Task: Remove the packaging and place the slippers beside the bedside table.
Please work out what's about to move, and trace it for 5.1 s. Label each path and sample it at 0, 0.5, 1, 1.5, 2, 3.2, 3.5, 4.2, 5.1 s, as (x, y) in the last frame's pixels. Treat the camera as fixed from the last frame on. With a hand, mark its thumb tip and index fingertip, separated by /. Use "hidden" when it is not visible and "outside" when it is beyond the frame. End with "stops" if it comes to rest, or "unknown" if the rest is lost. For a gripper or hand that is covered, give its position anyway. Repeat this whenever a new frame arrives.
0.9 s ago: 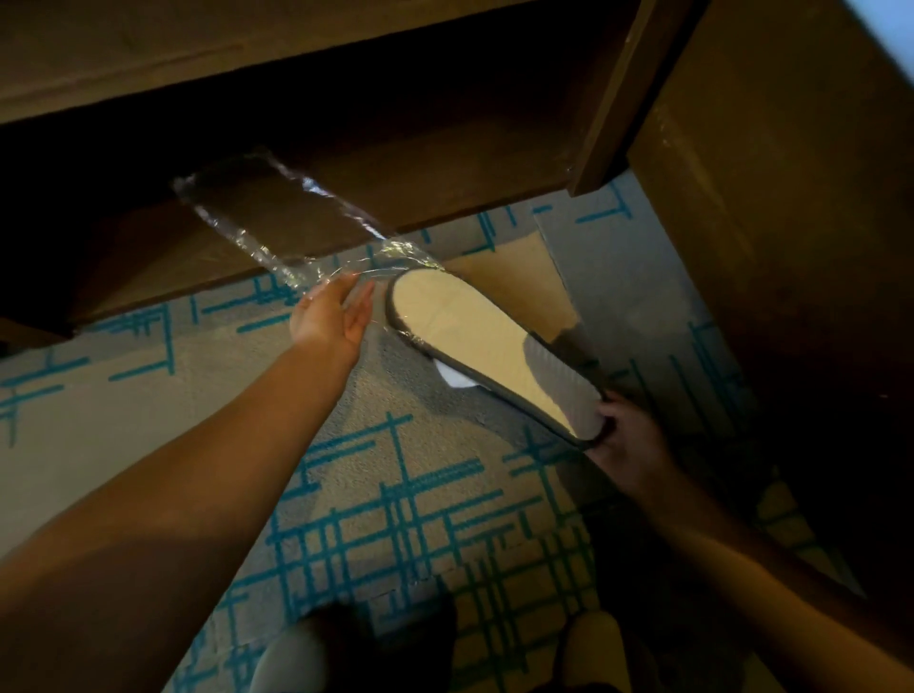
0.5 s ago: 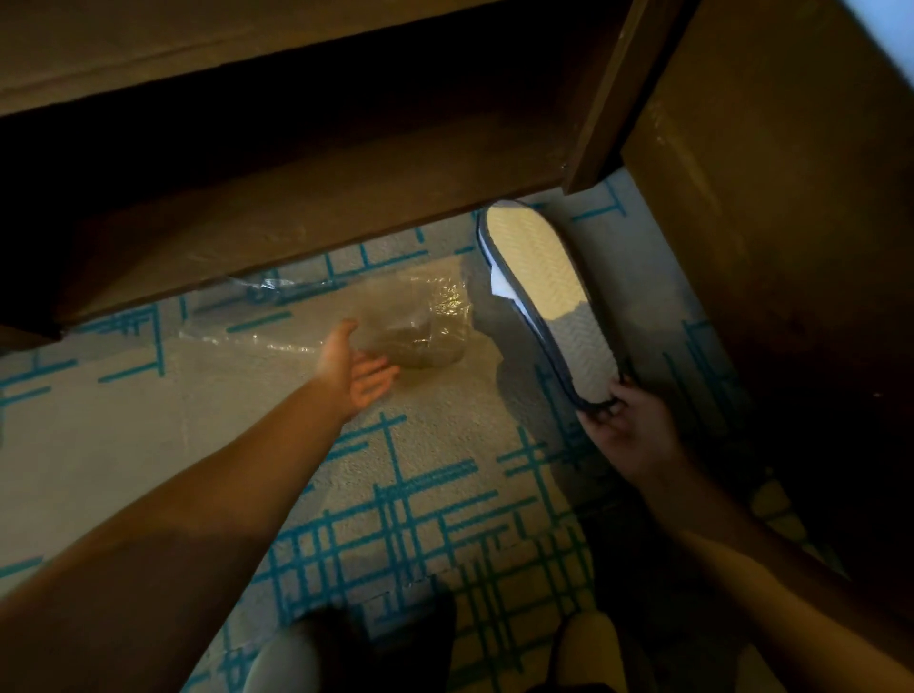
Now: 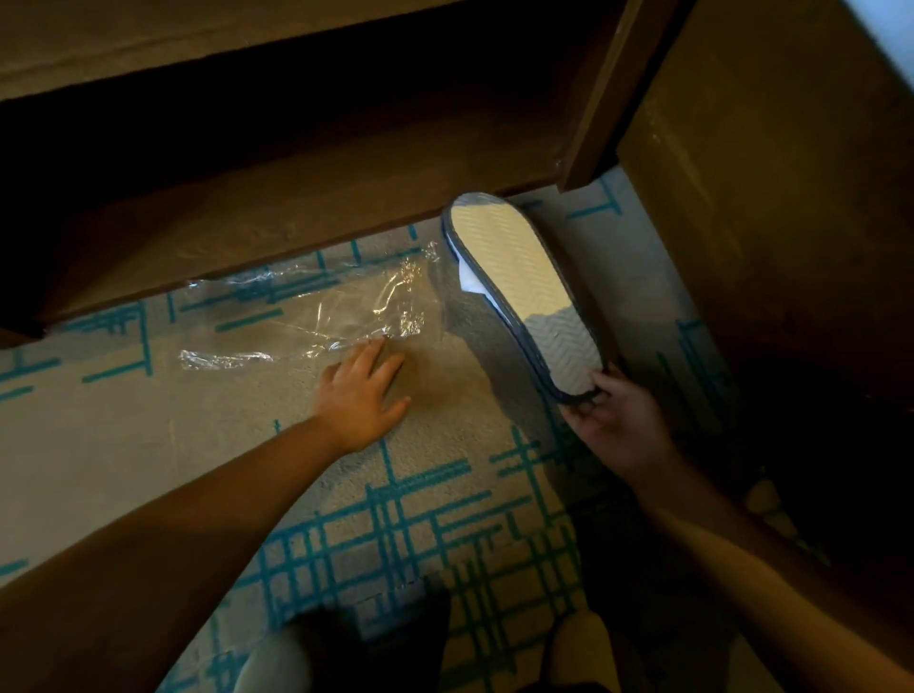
white slipper with gray trim: (524, 296) (488, 305) (496, 336) (471, 360) (507, 398) (507, 345) (505, 345) (496, 360) (499, 355)
white slipper with gray trim: (493, 302) (511, 314) (532, 329) (510, 350) (570, 320) (578, 447) (539, 450) (536, 443) (539, 440)
left hand: (410, 397)/(400, 351) (470, 342)/(463, 327) (516, 362)/(489, 345) (467, 387)/(469, 381) (494, 444)/(504, 415) (437, 422)/(437, 373) (453, 482)/(469, 411) (443, 493)/(470, 435) (434, 509)/(477, 458)
right hand: (581, 375)/(582, 354) (523, 409)/(521, 377) (516, 363)/(519, 347) (530, 390)/(529, 363) (615, 359)/(605, 334) (620, 392)/(587, 389) (563, 382)/(544, 342) (529, 495)/(526, 402) (542, 439)/(533, 367)

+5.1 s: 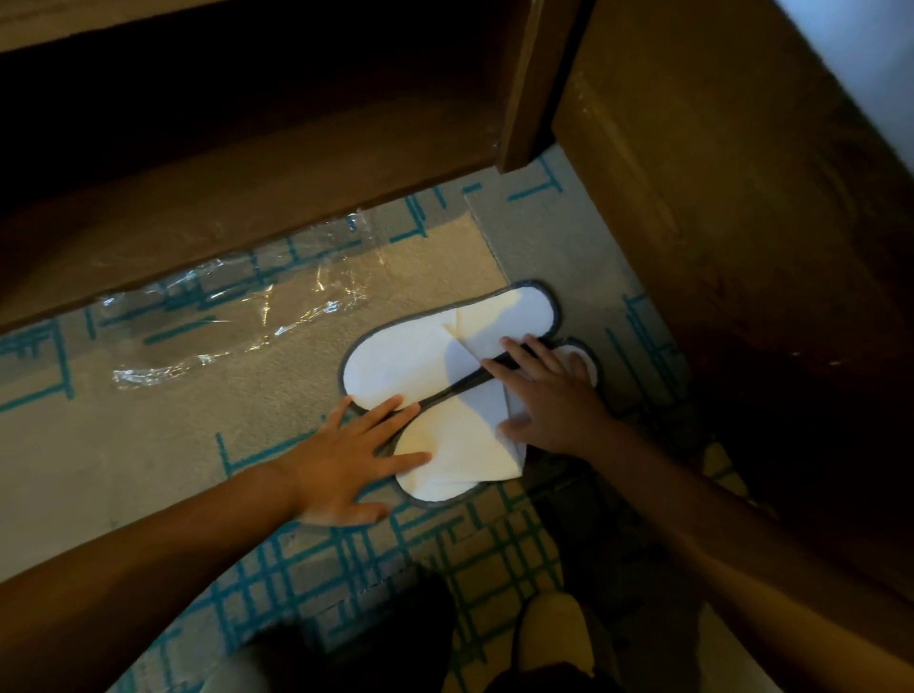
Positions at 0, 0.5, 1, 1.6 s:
white slipper with gray trim: (447, 344) (479, 314) (495, 301) (496, 299)
white slipper with gray trim: (493, 427) (517, 398) (530, 383) (533, 382)
left hand: (391, 508)/(432, 451) (425, 458)/(460, 412) (439, 437)/(473, 394) (445, 436)/(472, 383)
right hand: (497, 426)/(483, 354) (526, 394)/(516, 325) (538, 381)/(532, 311) (537, 376)/(534, 312)

